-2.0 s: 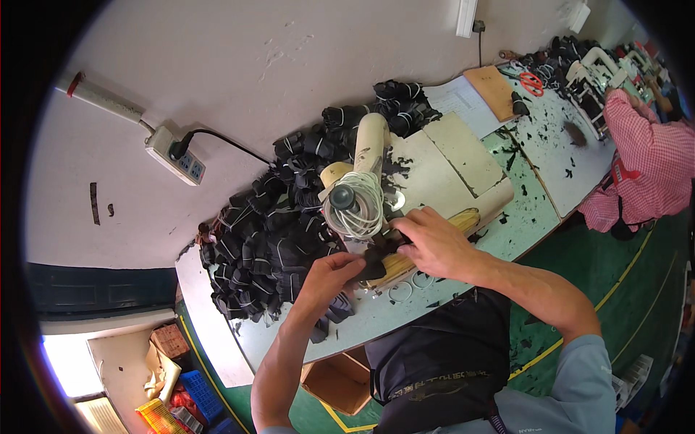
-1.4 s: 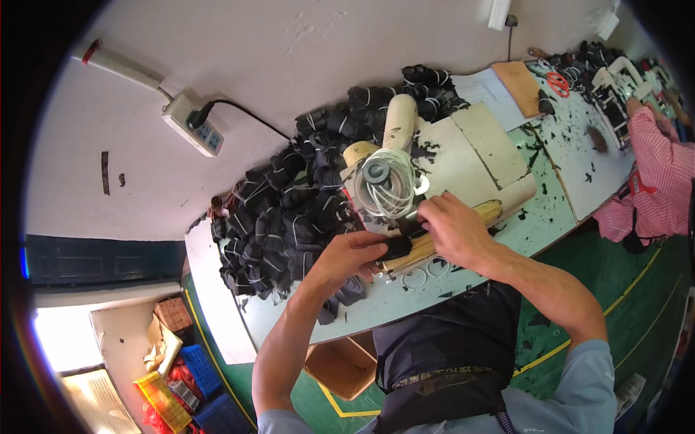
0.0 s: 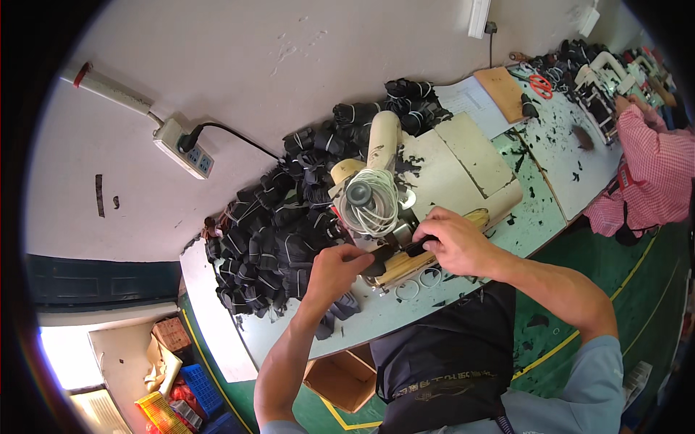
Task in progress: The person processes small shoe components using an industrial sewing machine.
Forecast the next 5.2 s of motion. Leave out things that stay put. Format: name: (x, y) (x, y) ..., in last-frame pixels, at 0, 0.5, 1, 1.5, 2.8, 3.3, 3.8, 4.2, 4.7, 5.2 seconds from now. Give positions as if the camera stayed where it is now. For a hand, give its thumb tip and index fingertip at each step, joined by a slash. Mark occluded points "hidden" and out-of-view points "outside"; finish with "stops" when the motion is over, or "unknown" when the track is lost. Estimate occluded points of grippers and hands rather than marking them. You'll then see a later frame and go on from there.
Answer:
stack of black shoe pieces: (417, 245) (416, 245) (409, 245) (427, 233) (437, 213) (425, 249) (424, 239) (426, 238) (445, 214) (441, 214)
left hand: (367, 258)/(366, 256) (370, 257)/(368, 255) (374, 252)/(373, 248) (347, 268)/(346, 265) (329, 314)/(330, 302) (367, 265)/(365, 273) (370, 256)/(372, 256) (369, 253)/(370, 249) (307, 308)/(307, 302) (300, 317)/(294, 312)
right hand: (427, 245)/(418, 236) (422, 245)/(417, 233) (417, 245)/(410, 230) (430, 238)/(424, 223) (463, 225)/(444, 209) (431, 255)/(421, 243) (427, 248)/(417, 231) (427, 247)/(418, 232) (455, 222)/(446, 206) (465, 224)/(448, 207)

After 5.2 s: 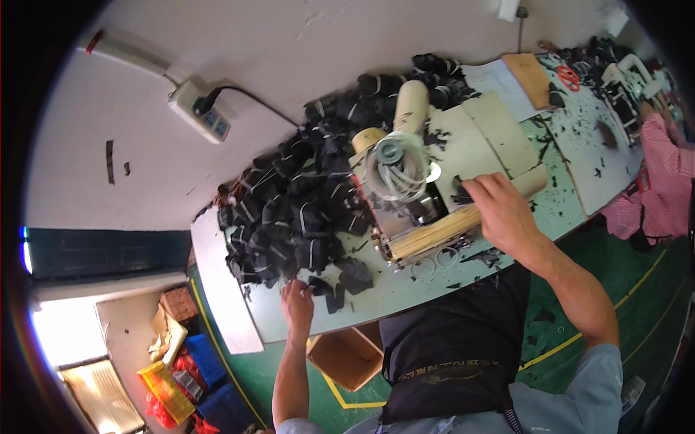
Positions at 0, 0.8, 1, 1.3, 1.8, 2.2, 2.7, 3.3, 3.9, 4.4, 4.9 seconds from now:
stack of black shoe pieces: (464, 192) (439, 227) (441, 222) (436, 249) (387, 244) (393, 244) stops
left hand: (310, 290)/(304, 285) (395, 223)/(393, 219) (405, 249)/(398, 237) (441, 282)/(416, 243) (386, 251)/(390, 234) (392, 233)/(394, 238) (391, 236)/(393, 245) (387, 237)/(392, 242) (388, 234)/(386, 234) (386, 232)/(384, 231) (388, 238)/(388, 234)
right hand: (487, 204)/(471, 185) (447, 230)/(434, 215) (449, 232)/(441, 212) (438, 262)/(428, 238) (430, 256)/(423, 247) (437, 218)/(436, 205) (440, 220)/(438, 210) (445, 221)/(440, 216) stops

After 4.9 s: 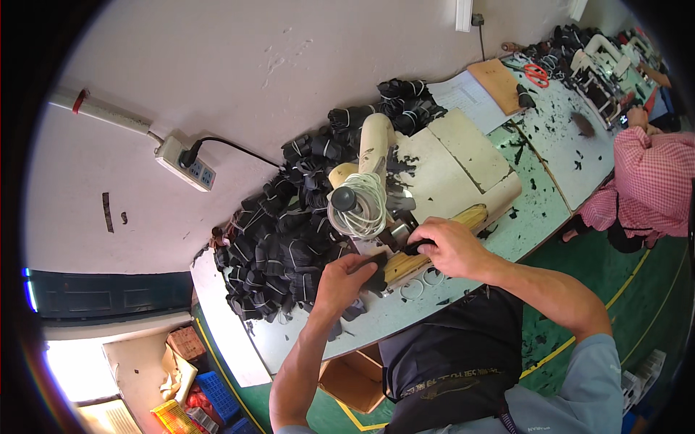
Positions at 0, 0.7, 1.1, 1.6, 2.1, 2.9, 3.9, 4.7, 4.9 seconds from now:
stack of black shoe pieces: (378, 270) (392, 257) (398, 255) (411, 249) (408, 251) (415, 249) (456, 173) stops
flat black oblong shoe piece: hidden hidden hidden hidden hidden hidden (394, 200) (439, 188) (454, 189)
left hand: (372, 267)/(373, 262) (381, 256)/(379, 252) (381, 253)/(376, 250) (377, 263)/(374, 261) (379, 259)/(376, 261) (374, 258)/(369, 247) (324, 326)/(320, 321) (331, 332)/(329, 327) (334, 330)/(333, 326)
right hand: (422, 248)/(415, 239) (413, 247)/(403, 237) (416, 250)/(405, 242) (422, 250)/(409, 240) (419, 250)/(405, 240) (424, 248)/(410, 238) (416, 209)/(414, 196) (455, 190)/(451, 185) (468, 185)/(464, 177)

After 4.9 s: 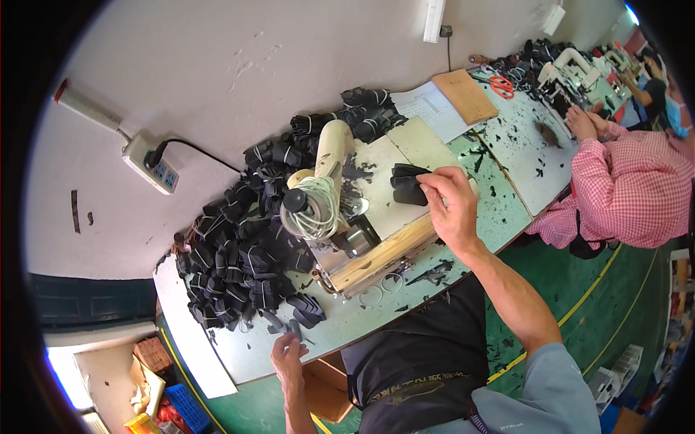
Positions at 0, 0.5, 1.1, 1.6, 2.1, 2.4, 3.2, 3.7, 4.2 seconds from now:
stack of dark grey-black shoe pieces: (306, 309) (306, 309) (302, 307) (316, 319) (330, 319) (323, 329) stops
left hand: (294, 339)/(294, 335) (285, 348)/(283, 346) (315, 318)/(307, 317) (318, 332)/(316, 329) (332, 330)/(323, 319) (335, 336)/(318, 320) (273, 321)/(265, 323) (283, 331)/(267, 329) (280, 334)/(271, 329)
right hand: (424, 191)/(420, 184) (359, 309)/(353, 301) (312, 306)/(318, 294) (328, 322)/(329, 316) (339, 329)/(333, 309) (344, 330)/(323, 318) (342, 329)/(331, 321) stops

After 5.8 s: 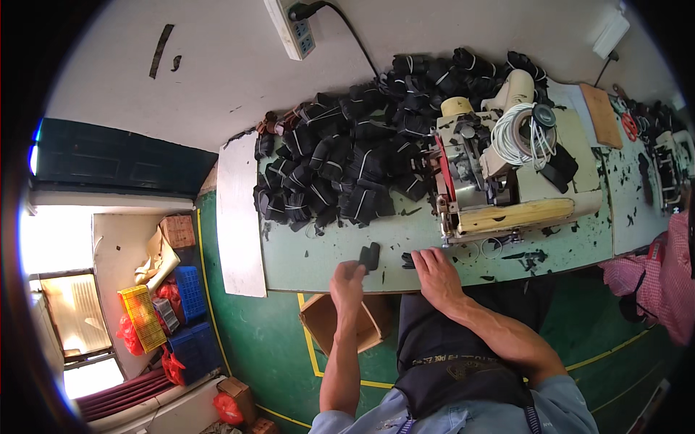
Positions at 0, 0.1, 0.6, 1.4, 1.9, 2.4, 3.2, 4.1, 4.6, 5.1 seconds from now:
stack of dark grey-black shoe pieces: (409, 260) (411, 258) (401, 265) (407, 258) (415, 267) (464, 230) (453, 219) (450, 218) (468, 213) (473, 212)
left hand: (361, 267)/(354, 263) (373, 264)/(364, 254) (397, 275)/(390, 260) (405, 271)/(397, 244) (408, 277)/(407, 252) (459, 223)/(458, 224) (456, 204)/(452, 215) (455, 205)/(449, 203) (460, 202)/(457, 200) (463, 198)/(457, 198)
right hand: (424, 270)/(417, 252) (425, 270)/(417, 252) (407, 273)/(401, 258) (422, 268)/(407, 247) (418, 272)/(419, 253) (486, 233)/(492, 227) (512, 213)/(510, 206) (506, 212)/(503, 205) (499, 210)/(499, 196) (499, 208)/(498, 196)

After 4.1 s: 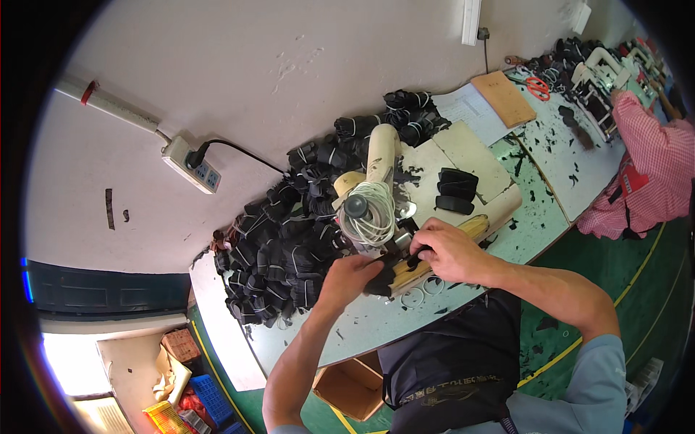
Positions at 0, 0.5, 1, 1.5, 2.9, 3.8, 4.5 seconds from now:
stack of dark grey-black shoe pieces: (381, 277) (391, 269) (394, 267) (401, 265) (423, 252) (423, 249) (415, 276)
left hand: (379, 266)/(377, 263) (381, 262)/(381, 259) (382, 257)/(379, 258) (378, 266)/(377, 264) (375, 269)/(373, 260) (379, 264)/(374, 251) (430, 301)/(404, 273)
right hand: (421, 256)/(415, 250) (415, 255)/(410, 244) (414, 255)/(410, 244) (419, 259)/(414, 249) (422, 256)/(418, 245) (420, 257)/(415, 246) (419, 283)/(410, 262)

